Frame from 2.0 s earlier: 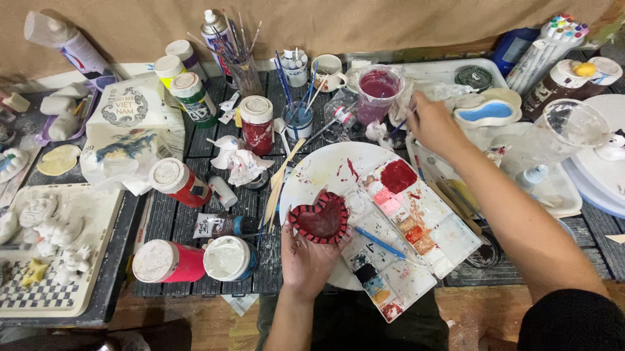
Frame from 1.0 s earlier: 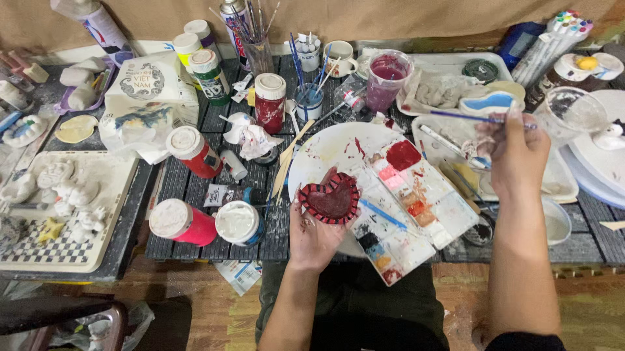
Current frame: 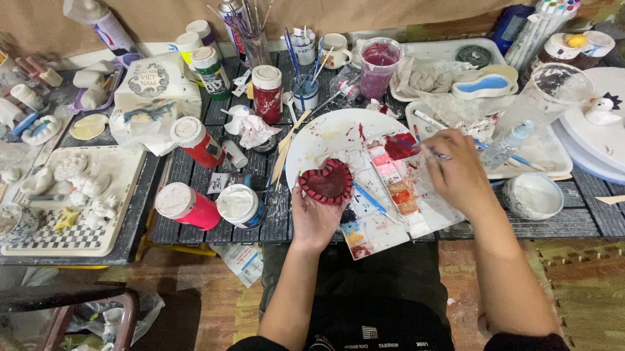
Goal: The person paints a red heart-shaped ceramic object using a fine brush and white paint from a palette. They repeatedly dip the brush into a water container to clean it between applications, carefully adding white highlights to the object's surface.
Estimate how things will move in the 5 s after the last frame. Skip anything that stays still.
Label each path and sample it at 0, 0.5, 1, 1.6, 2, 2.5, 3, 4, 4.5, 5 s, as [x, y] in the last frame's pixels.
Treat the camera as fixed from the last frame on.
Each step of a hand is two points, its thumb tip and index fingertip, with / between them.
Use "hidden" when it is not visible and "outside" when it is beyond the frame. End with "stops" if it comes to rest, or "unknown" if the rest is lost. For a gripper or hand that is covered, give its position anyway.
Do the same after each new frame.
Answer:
dark blue paintbrush: [430, 151] [434, 164] [469, 165] [435, 262] [433, 267] [433, 268] [430, 269] [427, 267] [429, 268] [440, 270]
white folding paint palette: [398, 195] [396, 194] [386, 195] stops
left hand: [300, 183]/[324, 164] [300, 181]/[325, 165] [297, 182]/[326, 159] [300, 192]/[332, 167] [298, 192]/[330, 166] [295, 191]/[327, 166] [293, 193]/[329, 166] [290, 195]/[323, 165] [291, 196]/[324, 165] [301, 192]/[335, 168]
right hand: [427, 157]/[425, 148] [439, 172]/[434, 163] [478, 168]/[470, 170] [441, 267]/[464, 267] [438, 271]/[459, 274] [436, 273]/[457, 276] [436, 275]/[459, 278] [432, 272]/[454, 277] [429, 279]/[453, 278] [450, 278]/[470, 276]

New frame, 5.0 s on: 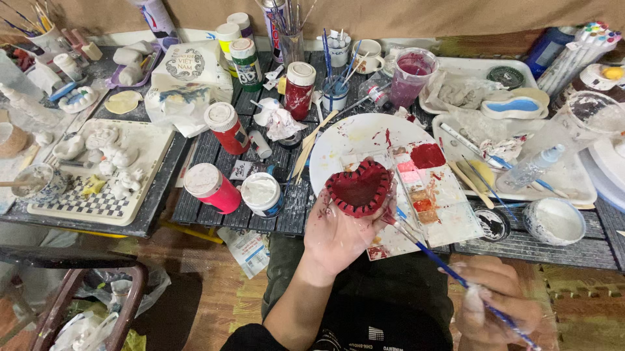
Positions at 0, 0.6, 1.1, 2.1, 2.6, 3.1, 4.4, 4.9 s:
red heart-shaped ceramic dish: [358, 189] [361, 192] [361, 192] [369, 202] [367, 202] [363, 181] [328, 167] [338, 170]
dark blue paintbrush: [459, 279] [462, 270] [463, 277] [468, 252] [460, 268] [443, 220] [448, 196] [448, 196]
left hand: [327, 186]/[364, 166] [335, 186]/[375, 171] [336, 186]/[377, 170] [330, 195]/[371, 163] [331, 193]/[367, 162] [332, 168]/[365, 150] [303, 162]/[331, 145] [314, 163]/[342, 148]
right hand: [469, 289]/[490, 288] [472, 282]/[485, 282] [469, 279]/[486, 279] [464, 251]/[488, 255] [456, 260]/[455, 259] [445, 219]/[451, 219] [498, 204]/[502, 200] [490, 191]/[495, 183]

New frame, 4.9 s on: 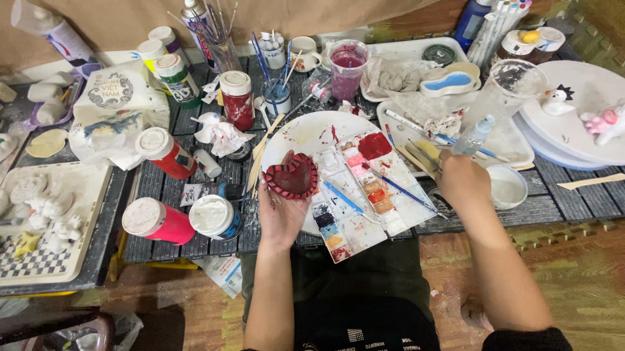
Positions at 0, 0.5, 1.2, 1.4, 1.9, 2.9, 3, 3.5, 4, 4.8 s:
fine blue detail paintbrush: [439, 161] [451, 149] [441, 197] [423, 197] [420, 194] [365, 223] [363, 223] [381, 214] [384, 205] [392, 202]
right hand: [442, 170]/[444, 161] [462, 159]/[454, 149] [441, 188]/[425, 190] [430, 190]/[418, 189] [418, 192]/[424, 189] [364, 226]/[360, 221] [362, 226]/[360, 221] [380, 212]/[382, 210] [389, 198]/[394, 202] [398, 193]/[402, 199]

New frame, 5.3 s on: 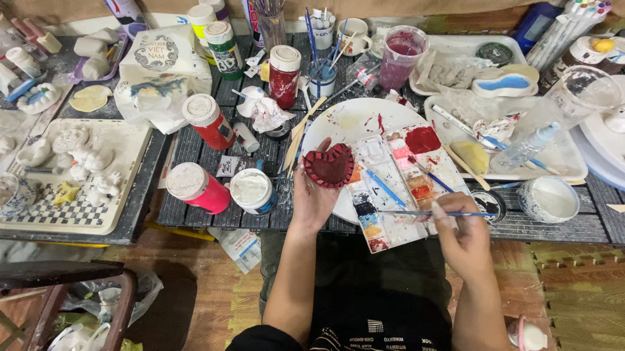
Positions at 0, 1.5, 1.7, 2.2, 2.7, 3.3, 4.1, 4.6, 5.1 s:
red heart-shaped ceramic dish: [328, 167] [334, 170] [334, 170] [338, 172] [338, 172] [338, 173] [342, 173] [340, 172] [335, 169]
fine blue detail paintbrush: [434, 214] [441, 219] [444, 217] [432, 217] [431, 216] [442, 222] [452, 222] [448, 220] [453, 218]
left hand: [300, 158]/[329, 140] [307, 160]/[337, 142] [306, 160]/[336, 142] [309, 161]/[340, 145] [310, 161]/[341, 144] [311, 162]/[342, 145] [315, 162]/[346, 146] [312, 162]/[343, 145] [306, 161]/[337, 143]
right hand: [436, 211]/[439, 210] [446, 213]/[447, 223] [456, 213]/[452, 224] [430, 215]/[432, 222] [431, 217]/[433, 216] [444, 227]/[450, 223] [465, 221]/[465, 228] [460, 217]/[459, 226] [467, 218]/[458, 219]

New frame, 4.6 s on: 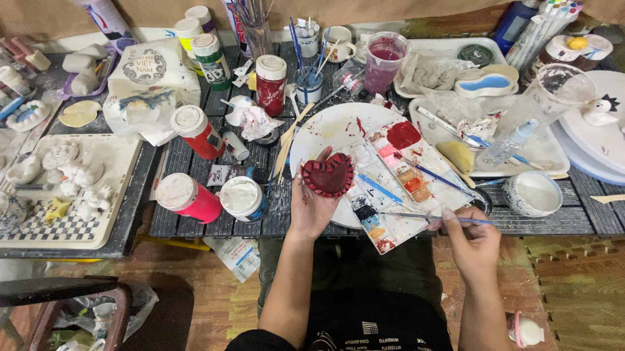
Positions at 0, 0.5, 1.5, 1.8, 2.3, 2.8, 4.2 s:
red heart-shaped ceramic dish: [328, 175] [323, 172] [321, 177] [320, 177] [319, 176] [320, 176] [358, 171]
fine blue detail paintbrush: [436, 217] [440, 215] [440, 224] [416, 222] [429, 224] [438, 231] [507, 235]
left hand: [299, 166]/[330, 149] [294, 166]/[324, 147] [293, 170]/[320, 150] [293, 171]/[320, 151] [294, 170]/[320, 150] [294, 169]/[320, 150] [315, 159]/[361, 133]
right hand: [447, 214]/[447, 223] [453, 215]/[445, 215] [444, 224]/[438, 227] [415, 219]/[411, 225] [437, 225]/[431, 228] [443, 233]/[440, 231] [500, 228]/[512, 225]

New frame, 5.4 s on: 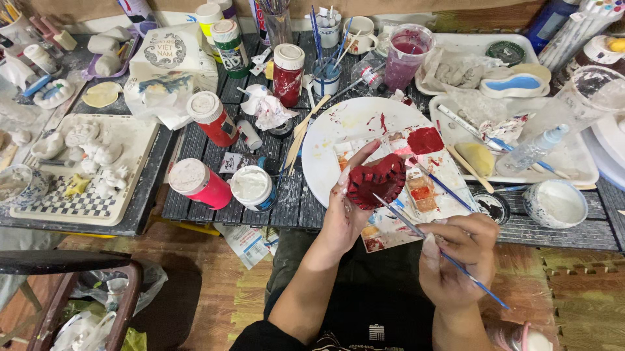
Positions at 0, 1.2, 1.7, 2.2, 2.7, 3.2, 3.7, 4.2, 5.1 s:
fine blue detail paintbrush: [439, 251] [415, 238] [418, 240] [413, 235] [411, 236] [411, 234] [412, 236] [418, 233] [423, 234]
left hand: [343, 174]/[375, 145] [339, 159]/[377, 146] stops
right hand: [425, 232]/[447, 249] [404, 227]/[416, 234] [407, 228]/[418, 234] [403, 223]/[416, 230] [400, 226]/[417, 231] [399, 222]/[416, 228] [401, 223]/[418, 230] [408, 219]/[423, 225] [413, 218]/[428, 226]

